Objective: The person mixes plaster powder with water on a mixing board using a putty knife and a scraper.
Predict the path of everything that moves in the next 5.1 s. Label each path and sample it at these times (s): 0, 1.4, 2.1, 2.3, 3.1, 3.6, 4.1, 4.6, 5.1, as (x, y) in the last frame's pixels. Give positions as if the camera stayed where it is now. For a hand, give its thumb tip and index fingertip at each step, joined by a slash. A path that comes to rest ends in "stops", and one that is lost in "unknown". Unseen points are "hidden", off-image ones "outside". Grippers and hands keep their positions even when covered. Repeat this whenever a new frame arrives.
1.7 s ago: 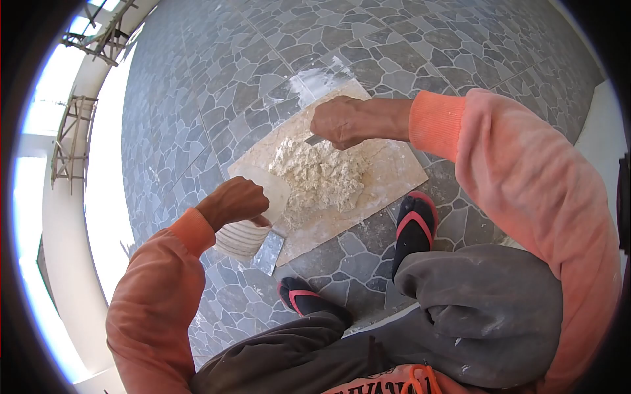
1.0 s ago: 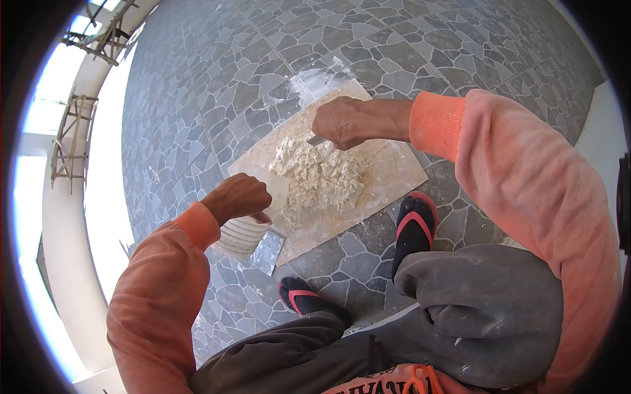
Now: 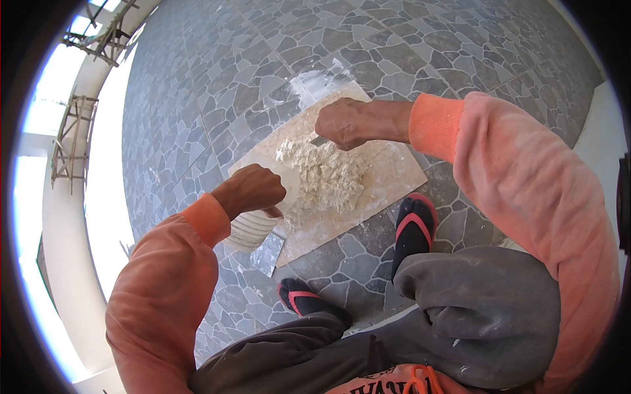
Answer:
translucent ribbed plastic water jug: (262, 205) (273, 202) (275, 200) (276, 199) (282, 195) (274, 191) (260, 186) (261, 188) (240, 198)
left hand: (274, 217)/(260, 199) (284, 219)/(273, 200) (285, 220)/(276, 199) (286, 220)/(277, 199) (290, 218)/(282, 198) (285, 210)/(275, 189) (275, 197)/(260, 176) (275, 200)/(260, 179) (254, 214)/(234, 195)

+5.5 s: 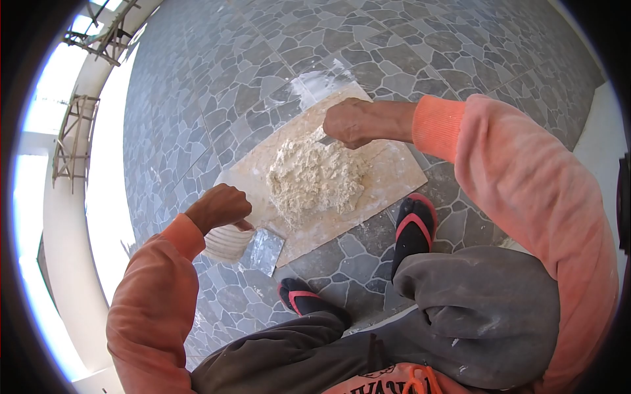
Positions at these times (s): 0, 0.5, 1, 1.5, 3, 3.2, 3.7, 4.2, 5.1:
translucent ribbed plastic water jug: (235, 219) (241, 222) (245, 214) (255, 202) (188, 260) (183, 288) (183, 322) (155, 294) (155, 294)
shiny bluish steel putty blade: (326, 139) (327, 139) (327, 137) (332, 128) (351, 203) (354, 235) (341, 250) (302, 260) (335, 225)
gray plaster-spotted rectangular scraper: (266, 251) (266, 251) (266, 251) (266, 251) (266, 251) (266, 251) (266, 251) (266, 251) (257, 260)
left hand: (248, 231)/(231, 215) (254, 235)/(237, 218) (261, 228)/(245, 210) (271, 216)/(257, 196) (188, 254)/(177, 264) (183, 284)/(178, 294) (191, 331)/(191, 338) (191, 242)/(178, 252) (255, 273)/(252, 263)
right hand: (350, 136)/(351, 133) (350, 136)/(351, 133) (351, 135)/(350, 131) (355, 128)/(354, 122) (375, 204)/(365, 200) (384, 233)/(372, 230) (355, 249)/(357, 247) (318, 259)/(308, 254) (349, 215)/(342, 207)

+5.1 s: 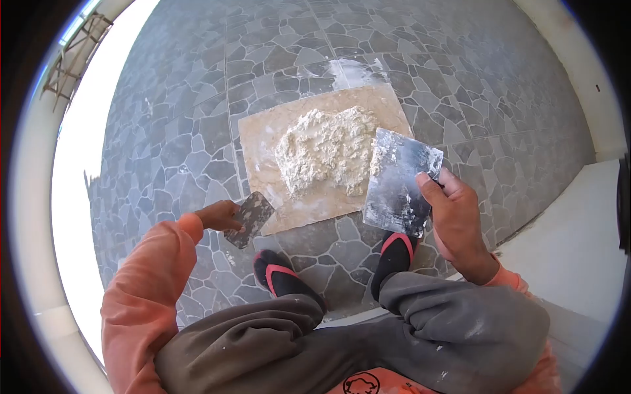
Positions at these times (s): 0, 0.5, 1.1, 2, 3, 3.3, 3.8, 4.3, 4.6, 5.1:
shiny bluish steel putty blade: (401, 182) (402, 193) (367, 192) (353, 156) (370, 161) (363, 149) (372, 194) (344, 184) (346, 164) (355, 128)
gray plaster-spotted rectangular scraper: (248, 220) (302, 131) (304, 127) (336, 137) (348, 125) (351, 132) (321, 131) (317, 132) (336, 145) (313, 125)
mound of white plaster: (327, 150) (327, 150) (344, 151) (323, 129) (321, 133) (317, 127) (333, 144) (322, 135) (317, 129) (313, 130)
left hand: (244, 233)/(240, 223) (295, 134)/(288, 135) (301, 125)/(297, 133) (326, 146)/(321, 145) (341, 135)/(333, 139) (342, 145)/(335, 144) (312, 142)/(304, 142) (308, 145)/(301, 145) (324, 162)/(318, 159) (304, 135)/(299, 138)
right hand: (422, 174)/(410, 169) (412, 192)/(409, 187) (376, 187)/(375, 182) (362, 156)/(358, 152) (375, 157)/(371, 153) (364, 144)/(359, 140) (382, 193)/(383, 188) (352, 181)/(351, 176) (346, 162)/(342, 157) (363, 119)/(358, 118)

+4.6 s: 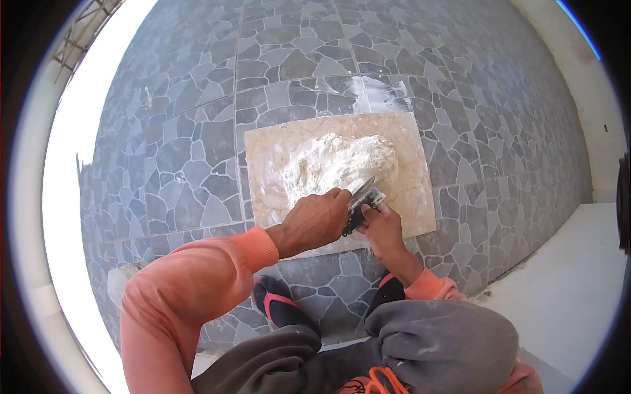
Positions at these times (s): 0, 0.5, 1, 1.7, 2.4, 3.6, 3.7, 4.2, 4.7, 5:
shiny bluish steel putty blade: (363, 207) (381, 173) (346, 108) (323, 130) (336, 167) (288, 168) (299, 174) (347, 167) (327, 113) (312, 143)
gray plaster-spotted rectangular scraper: (359, 193) (335, 163) (220, 110) (259, 170) (238, 190) (233, 203) (235, 197) (243, 186) (249, 193) (243, 199)
mound of white plaster: (337, 164) (334, 170) (334, 170) (337, 166) (310, 192) (318, 185) (319, 188) (321, 192) (326, 179) (320, 179)
left hand: (344, 211)/(338, 207) (325, 175)/(318, 176) (219, 96)/(212, 103) (248, 170)/(250, 167) (228, 193)/(232, 185) (223, 208)/(227, 200) (225, 201)/(229, 193) (231, 187)/(235, 178) (239, 196)/(242, 188) (234, 202)/(238, 195)
right hand: (364, 206)/(359, 199) (391, 167)/(384, 161) (351, 96)/(344, 95) (321, 124)/(312, 128) (362, 162)/(352, 162) (295, 153)/(286, 162) (313, 153)/(300, 163) (369, 170)/(357, 172) (328, 101)/(320, 97) (308, 131)/(301, 132)

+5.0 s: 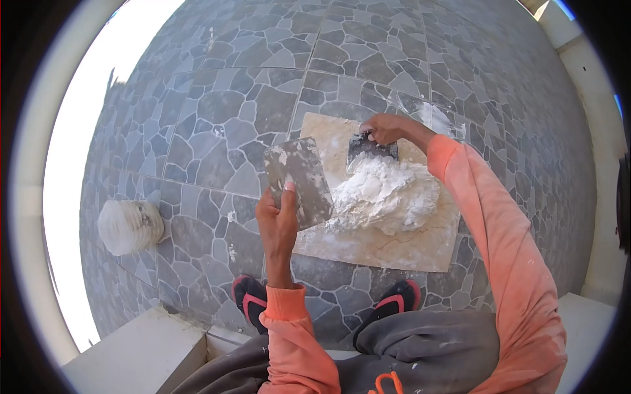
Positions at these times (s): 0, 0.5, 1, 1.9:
shiny bluish steel putty blade: (372, 151) (382, 178) (421, 199) (463, 204)
gray plaster-spotted rectangular scraper: (299, 184) (326, 176) (390, 194) (390, 193)
mound of white plaster: (385, 194) (399, 207) (417, 218) (429, 211)
left hand: (289, 185)/(292, 178) (319, 176)/(317, 167) (388, 198)/(380, 202) (387, 195)/(383, 195)
right hand: (372, 138)/(364, 136) (408, 171)/(393, 170) (439, 216)/(435, 203) (473, 200)/(469, 192)

